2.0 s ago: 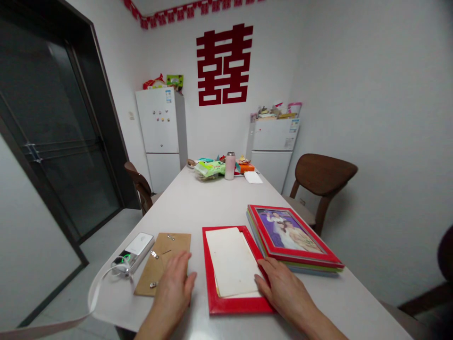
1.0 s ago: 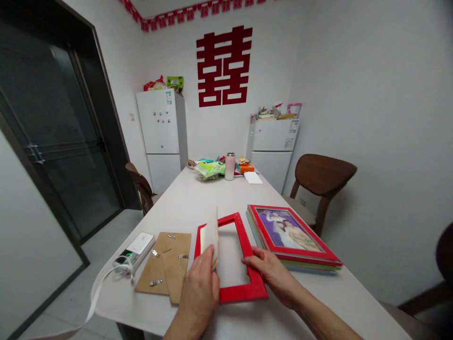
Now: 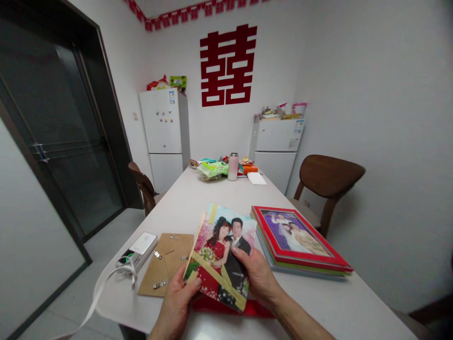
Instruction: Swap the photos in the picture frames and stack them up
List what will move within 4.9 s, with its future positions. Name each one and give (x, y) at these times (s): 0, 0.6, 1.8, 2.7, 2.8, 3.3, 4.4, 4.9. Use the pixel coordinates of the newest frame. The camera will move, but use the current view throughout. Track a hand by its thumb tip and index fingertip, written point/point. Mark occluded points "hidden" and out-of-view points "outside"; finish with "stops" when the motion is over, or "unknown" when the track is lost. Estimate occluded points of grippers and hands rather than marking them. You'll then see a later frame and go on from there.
wedding photo with white backing paper: (222, 256) (223, 259) (229, 270) (229, 262) (230, 260) (227, 259) stops
left hand: (203, 276)/(201, 258) (203, 274)/(204, 258) (222, 278)/(223, 272) (207, 297)/(207, 270) (208, 296)/(207, 270) (210, 297)/(211, 280) (215, 315)/(213, 297) (161, 301)/(159, 278)
right hand: (232, 246)/(225, 236) (230, 273)/(230, 251) (238, 243)/(234, 242) (235, 241)/(233, 233) (235, 240)/(232, 234) (232, 242)/(231, 235) (211, 251)/(206, 246) (172, 294)/(176, 263)

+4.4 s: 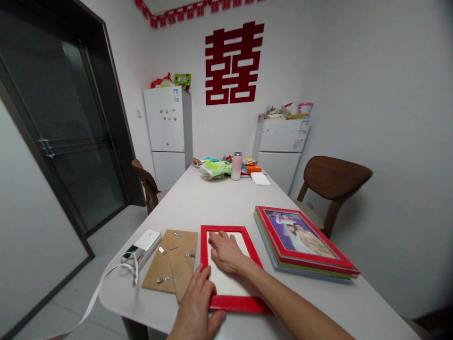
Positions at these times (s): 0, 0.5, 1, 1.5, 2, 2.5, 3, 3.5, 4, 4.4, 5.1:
brown frame backing board with stand: (172, 260) (174, 260) (185, 235) (232, 247) (237, 260) (229, 260) stops
left hand: (220, 312)/(218, 294) (165, 297)/(164, 274) (174, 270)/(170, 248) (225, 282)/(220, 253) (233, 308)/(223, 275) (234, 318)/(228, 293) (226, 314)/(225, 297) (223, 310)/(224, 295) stops
right hand: (215, 249)/(210, 244) (177, 291)/(180, 260) (206, 264)/(202, 230) (260, 265)/(245, 237) (265, 281)/(252, 267) (249, 273)/(242, 264) (245, 252)/(243, 256) (244, 270)/(237, 271) (228, 285)/(225, 289) (238, 289)/(228, 293) (211, 253)/(211, 257)

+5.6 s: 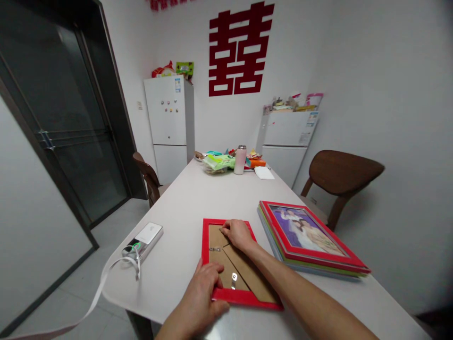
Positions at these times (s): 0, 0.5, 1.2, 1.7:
red picture frame: (236, 261) (237, 261) (290, 236) (334, 225)
wedding photo with white backing paper: hidden hidden (272, 228) (319, 221)
left hand: (222, 307)/(224, 291) (231, 313)/(230, 290) (273, 250)/(253, 229) (302, 238)/(292, 230)
right hand: (222, 228)/(223, 231) (226, 217)/(226, 218) (290, 237)/(277, 225) unknown

